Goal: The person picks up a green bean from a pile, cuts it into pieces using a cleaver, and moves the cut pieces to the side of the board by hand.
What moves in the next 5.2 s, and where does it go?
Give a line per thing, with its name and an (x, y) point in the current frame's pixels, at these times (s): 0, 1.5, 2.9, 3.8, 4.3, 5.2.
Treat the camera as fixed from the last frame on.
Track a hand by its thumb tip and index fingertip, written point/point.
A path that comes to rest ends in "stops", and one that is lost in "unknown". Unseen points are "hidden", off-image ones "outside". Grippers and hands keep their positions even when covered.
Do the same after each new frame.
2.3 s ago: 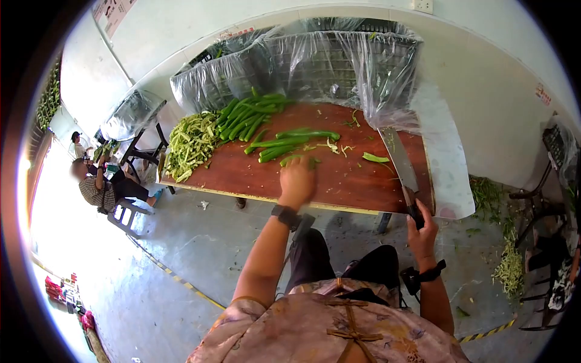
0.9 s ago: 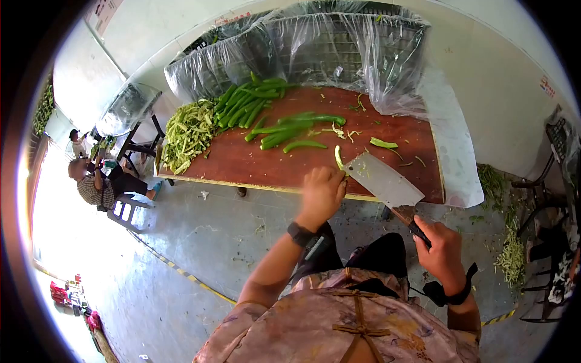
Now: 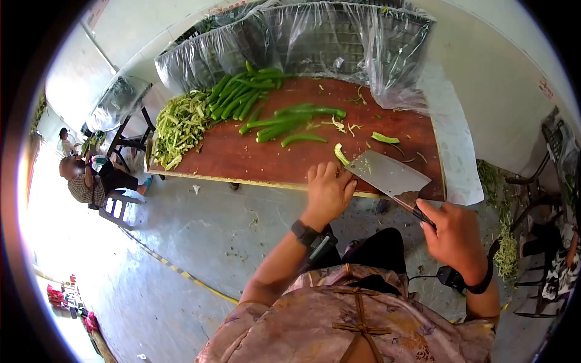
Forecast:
steel cleaver with black handle: (392, 179) (366, 145) (384, 159) (390, 181) (367, 129) (448, 176)
short green pepper half: (341, 155) (344, 158) (358, 165) (359, 168) (362, 162) (390, 142)
left hand: (353, 181)/(350, 176) (353, 181)/(354, 167) (346, 179)/(346, 172) (361, 183)/(362, 176) (359, 183)/(362, 174) (386, 142)/(383, 131)
right hand: (425, 224)/(421, 200) (386, 184)/(387, 163) (408, 200)/(409, 180) (407, 232)/(409, 211) (393, 170)/(385, 154) (456, 229)/(463, 215)

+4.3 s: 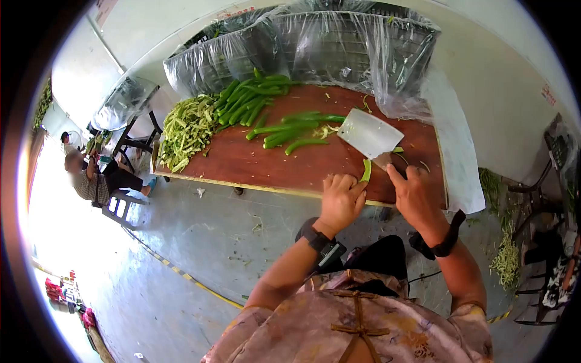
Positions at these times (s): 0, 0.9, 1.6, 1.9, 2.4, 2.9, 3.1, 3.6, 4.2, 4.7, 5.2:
steel cleaver with black handle: (372, 138) (450, 185) (395, 191) (385, 193) (383, 193) (382, 198) (382, 199) (378, 191) (376, 195) (374, 189) (374, 196)
short green pepper half: (367, 171) (393, 151) (404, 166) stops
long curved green pepper: (305, 142) (305, 142) (308, 142) (319, 150) (341, 169) (342, 172) (342, 172) (342, 172) (343, 172) (346, 173) (351, 174)
left hand: (363, 190)/(366, 182) (390, 151)/(388, 140) (304, 147)/(303, 133) (316, 158)/(312, 147) (340, 171)/(345, 166) (345, 185)/(352, 173) (345, 186)/(352, 173) (344, 186)/(352, 173) (339, 180)/(347, 168) (336, 173)/(340, 170) (341, 174)/(343, 171)
right hand: (396, 179)/(389, 163) (457, 237)/(464, 223) (430, 233)/(420, 227) (419, 231)/(409, 232) (409, 236)/(401, 233) (408, 239)/(402, 242) (407, 241)/(402, 243) (401, 231)/(397, 234) (402, 238)/(399, 243) (397, 227)/(393, 231) (402, 239)/(396, 240)

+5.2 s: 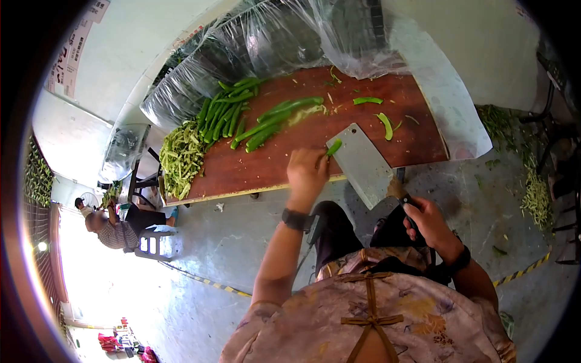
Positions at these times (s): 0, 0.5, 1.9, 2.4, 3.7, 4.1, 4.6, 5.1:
steel cleaver with black handle: (363, 167) (368, 167) (342, 166) (332, 168) (328, 170) (347, 140) (360, 159) (359, 170)
long curved green pepper: (330, 152) (330, 151) (321, 155) (318, 155) (282, 146) (256, 151) stops
long green pepper half: hidden hidden hidden hidden hidden (309, 157) (319, 150) (317, 150)
left hand: (323, 155)/(323, 151) (318, 161)/(322, 152) (299, 163)/(302, 155) (298, 167)/(299, 162) (281, 158)/(280, 157) (277, 168)/(272, 161) (324, 171)/(322, 162) (326, 176)/(324, 167)
right hand: (404, 205)/(400, 207) (413, 197)/(408, 197) (386, 193)/(386, 199) (373, 195)/(371, 197) (370, 196)/(374, 203) (395, 184)/(389, 172) (416, 200)/(401, 183) (399, 219)/(386, 200)

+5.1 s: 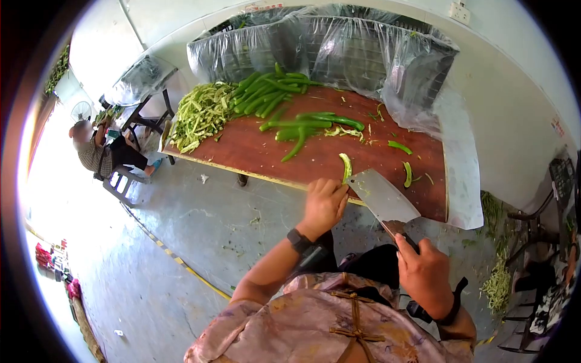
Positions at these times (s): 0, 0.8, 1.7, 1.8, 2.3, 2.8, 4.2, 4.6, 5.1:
steel cleaver with black handle: (384, 201) (377, 199) (365, 185) (361, 181) (339, 160) (385, 178) (371, 183) (362, 162) (406, 169)
long green pepper half: (347, 169) (338, 167) (329, 163) (328, 163) (336, 177) (338, 174) (342, 164) (344, 171) (346, 159)
left hand: (345, 195)/(347, 186) (345, 196)/(345, 189) (342, 193)/(343, 185) (342, 193)/(344, 184) (341, 194)/(343, 185) (328, 164)/(332, 154) (354, 200)/(353, 193) (354, 199)/(354, 190) (356, 184)/(357, 175)
right hand: (401, 254)/(398, 234) (396, 254)/(391, 233) (387, 238)/(381, 217) (386, 234)/(380, 214) (364, 198)/(358, 180) (404, 223)/(407, 208) (389, 235)/(385, 215) (379, 206)/(377, 191) (424, 217)/(431, 204)

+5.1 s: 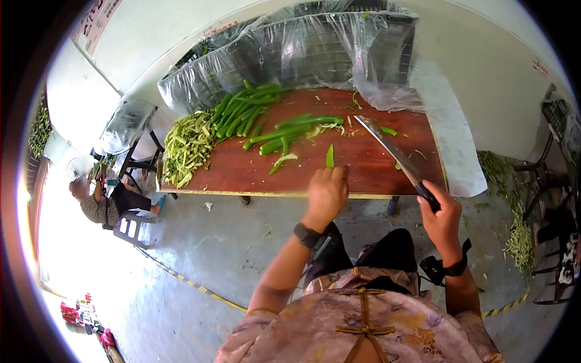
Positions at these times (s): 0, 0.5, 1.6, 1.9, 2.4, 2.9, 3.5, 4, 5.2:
steel cleaver with black handle: (390, 152) (435, 169) (384, 188) (385, 187) (385, 190) (379, 191) (362, 174) (347, 148) (386, 192)
long curved green pepper: (282, 157) (282, 157) (286, 150) (333, 160) (342, 159) (340, 161) (334, 161) (337, 163) (343, 161)
long green pepper half: (330, 157) (374, 129) (408, 143) stops
pale strip of pepper pith: (287, 158) (287, 158) (294, 155) (295, 168) stops
left hand: (345, 179)/(345, 169) (376, 145)/(377, 138) (283, 161)/(282, 151) (327, 175)/(329, 169) (348, 193)/(350, 184) (348, 199)/(350, 189) (351, 198)/(350, 187) (352, 194)/(351, 186) (351, 193)/(349, 184)
right hand: (421, 196)/(424, 181) (453, 219)/(459, 207) (416, 237)/(419, 222) (416, 237)/(419, 222) (421, 237)/(422, 222) (411, 240)/(404, 221) (391, 223)/(384, 203) (378, 178)/(379, 163) (417, 239)/(416, 222)

